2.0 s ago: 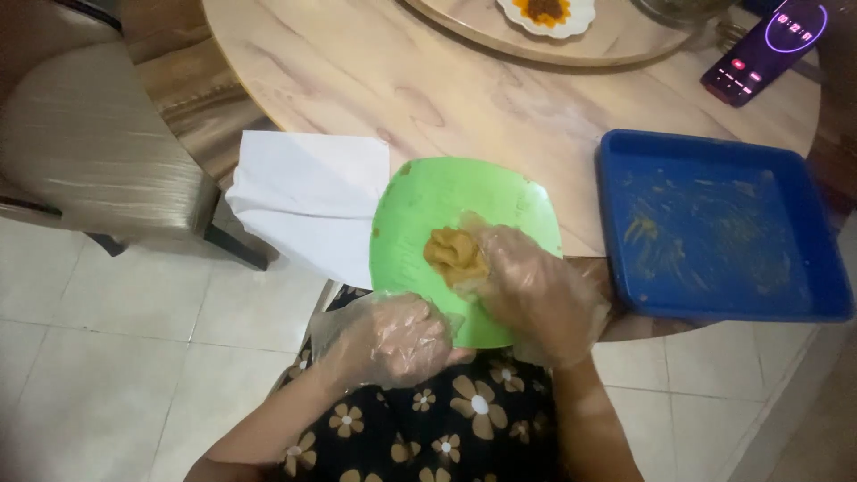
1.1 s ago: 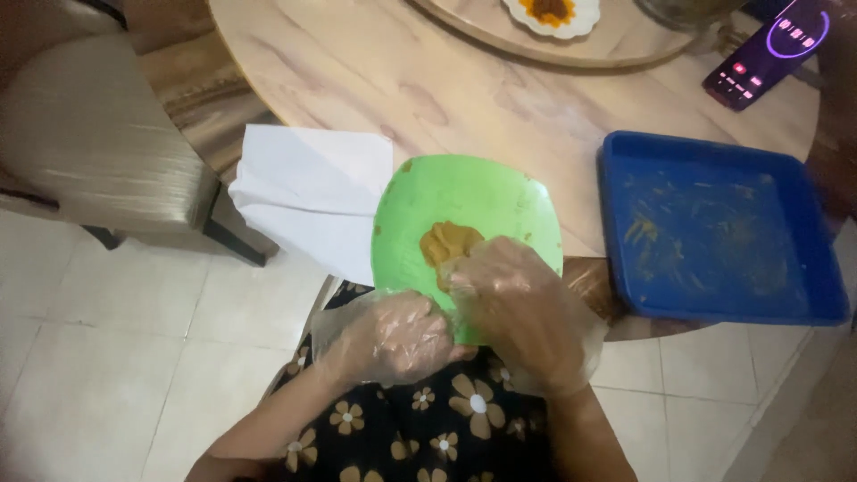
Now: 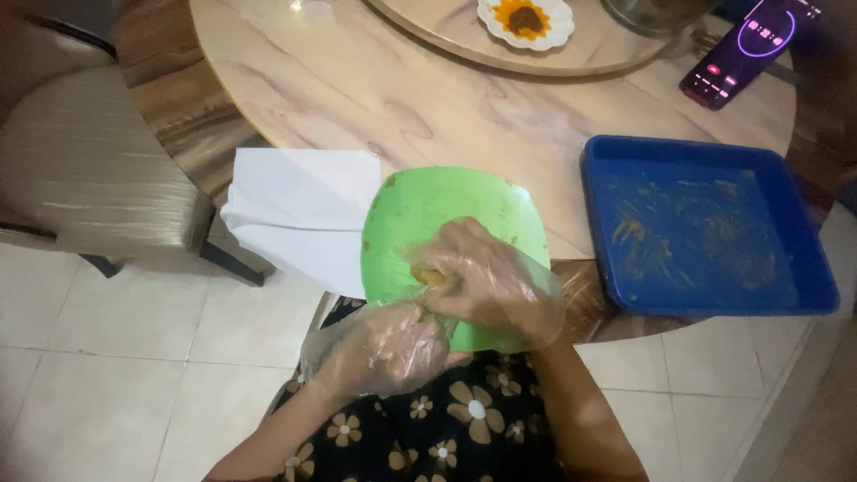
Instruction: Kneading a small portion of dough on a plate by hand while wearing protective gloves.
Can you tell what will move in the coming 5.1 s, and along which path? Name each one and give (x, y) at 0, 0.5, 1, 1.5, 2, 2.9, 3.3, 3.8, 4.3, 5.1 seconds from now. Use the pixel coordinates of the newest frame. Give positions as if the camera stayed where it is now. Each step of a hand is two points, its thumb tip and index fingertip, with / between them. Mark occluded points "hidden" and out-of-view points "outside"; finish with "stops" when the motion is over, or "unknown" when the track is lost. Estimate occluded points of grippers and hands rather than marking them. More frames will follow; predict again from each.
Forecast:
yellow-brown dough lump: (439, 273) (455, 298) (465, 264) (459, 268) (461, 272) (460, 267) (460, 271) stops
left hand: (417, 328)/(466, 356) (427, 344)/(447, 354) (478, 363)/(423, 345) (465, 360)/(425, 335) (456, 367)/(416, 360) (456, 363)/(418, 366) (466, 362)/(441, 326) (485, 380)/(492, 348) (496, 428)/(506, 424) (439, 365)/(468, 345)
right hand: (415, 296)/(405, 262) (436, 310)/(422, 295) (450, 269)/(441, 239) (468, 276)/(440, 267) (470, 289)/(442, 263) (452, 280)/(437, 275) (563, 247)/(586, 221) (513, 241)/(497, 187) (468, 283)/(516, 192) (424, 294)/(439, 267)

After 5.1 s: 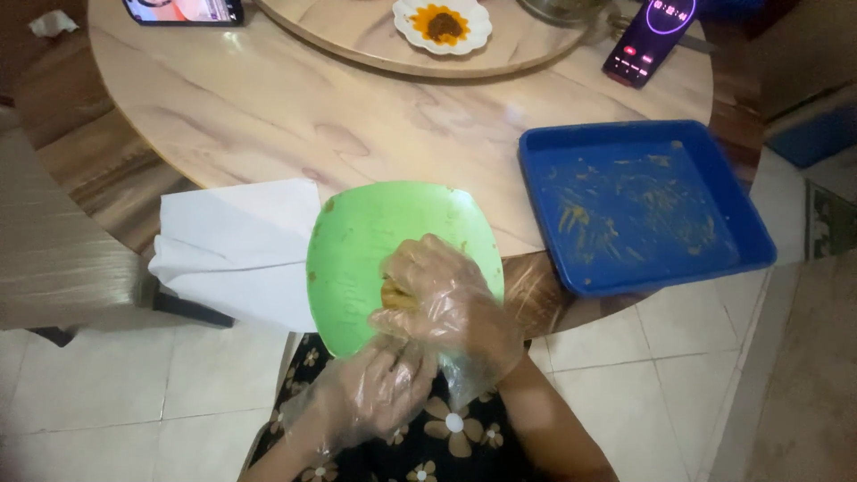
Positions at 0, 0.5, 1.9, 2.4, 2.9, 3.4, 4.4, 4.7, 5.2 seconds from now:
yellow-brown dough lump: (402, 291) (410, 306) (390, 267) (399, 273) (395, 267) (395, 267) (402, 271) (393, 271) (390, 286)
right hand: (374, 316)/(388, 286) (375, 325)/(405, 320) (372, 343)/(387, 265) (413, 268)/(401, 249) (400, 282)/(387, 270) (396, 274)/(384, 279) (453, 260)/(446, 239) (398, 248)/(384, 206) (361, 320)/(362, 288)

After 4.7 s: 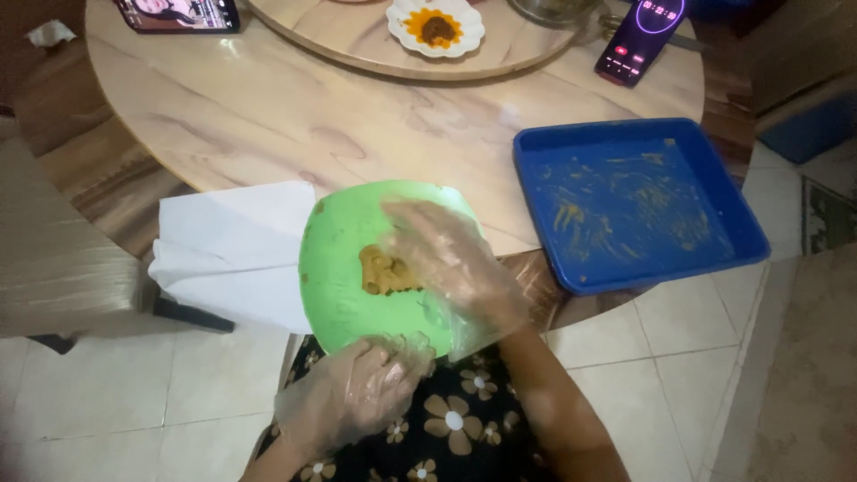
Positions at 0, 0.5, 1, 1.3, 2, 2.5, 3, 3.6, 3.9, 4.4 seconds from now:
yellow-brown dough lump: (390, 269) (388, 285) (411, 293) (411, 276) (393, 290) (396, 284) (379, 283) (391, 282) stops
left hand: (400, 365)/(427, 351) (404, 367)/(428, 344) (404, 360)/(427, 345) (392, 357)/(426, 350) (397, 375)/(414, 366) (399, 371)/(422, 356) (388, 356)/(419, 353) (390, 360)/(420, 353) (388, 358)/(406, 363) (402, 359)/(423, 354)
right hand: (395, 247)/(380, 206) (360, 319)/(361, 288) (377, 313)/(388, 315) (397, 257)/(384, 279) (388, 289)/(371, 258) (423, 290)/(403, 270) (420, 268)/(403, 281) (418, 272)/(415, 224) (410, 312)/(404, 238) (396, 322)/(408, 248)

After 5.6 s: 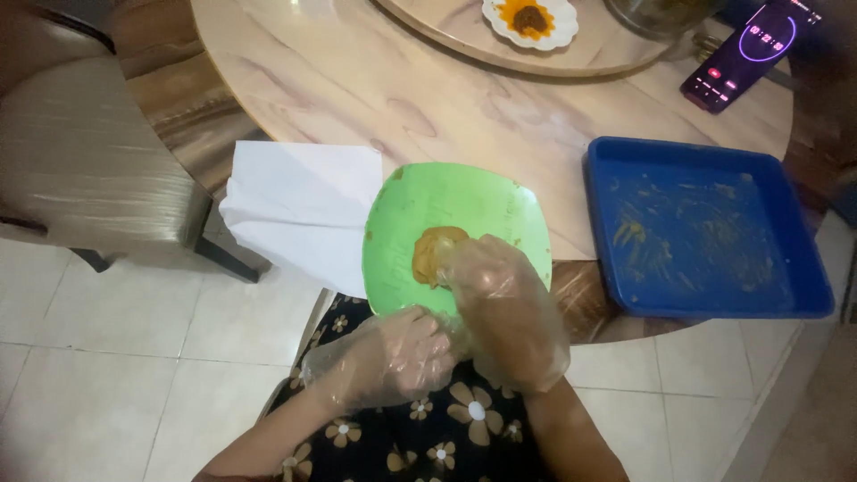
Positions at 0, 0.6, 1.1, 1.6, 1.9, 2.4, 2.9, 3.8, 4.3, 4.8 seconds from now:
yellow-brown dough lump: (439, 256) (445, 259) (429, 267) (449, 267) (466, 266) (471, 260) (455, 271) (440, 274) (489, 269) (452, 270)
left hand: (445, 340)/(441, 361) (446, 338)/(438, 354) (443, 349)/(451, 349) (448, 345)/(474, 335) (441, 341)/(478, 338) (450, 344)/(464, 338) (445, 343)/(479, 338) (451, 339)/(462, 339) (446, 343)/(439, 353) (447, 336)/(449, 349)
right hand: (476, 292)/(447, 270) (482, 232)/(464, 220) (456, 203)/(447, 215) (431, 289)/(432, 278) (451, 270)/(448, 248) (472, 279)/(463, 257) (480, 275)/(462, 265) (446, 248)/(421, 259) (480, 228)/(485, 247) (477, 251)/(442, 229)

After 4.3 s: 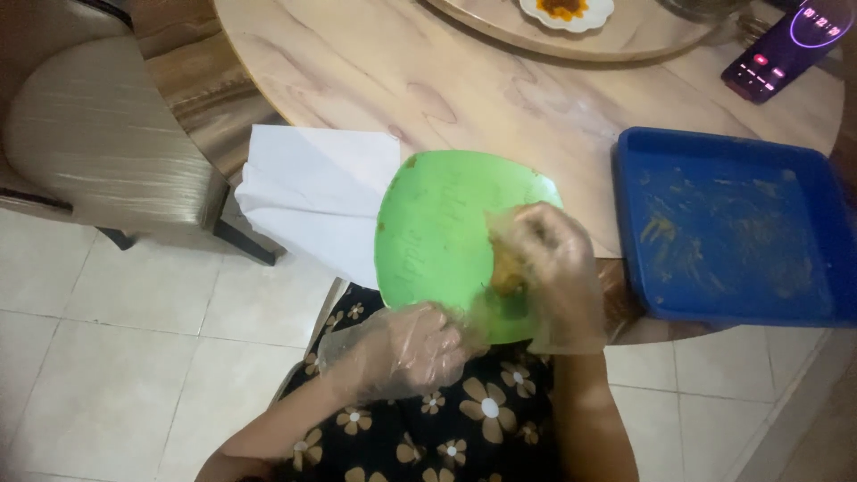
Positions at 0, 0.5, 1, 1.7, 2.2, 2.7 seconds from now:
yellow-brown dough lump: (508, 265) (468, 264) (469, 264) (455, 261) stops
left hand: (459, 337)/(452, 348) (460, 331)/(462, 344) (460, 340)/(444, 347) (460, 333)/(460, 347) (459, 336)/(450, 355) (457, 343)/(470, 340)
right hand: (500, 222)/(504, 242) (495, 245)/(459, 221) (483, 272)/(480, 266) (481, 263)/(486, 294) (518, 267)/(496, 283) (481, 262)/(469, 269)

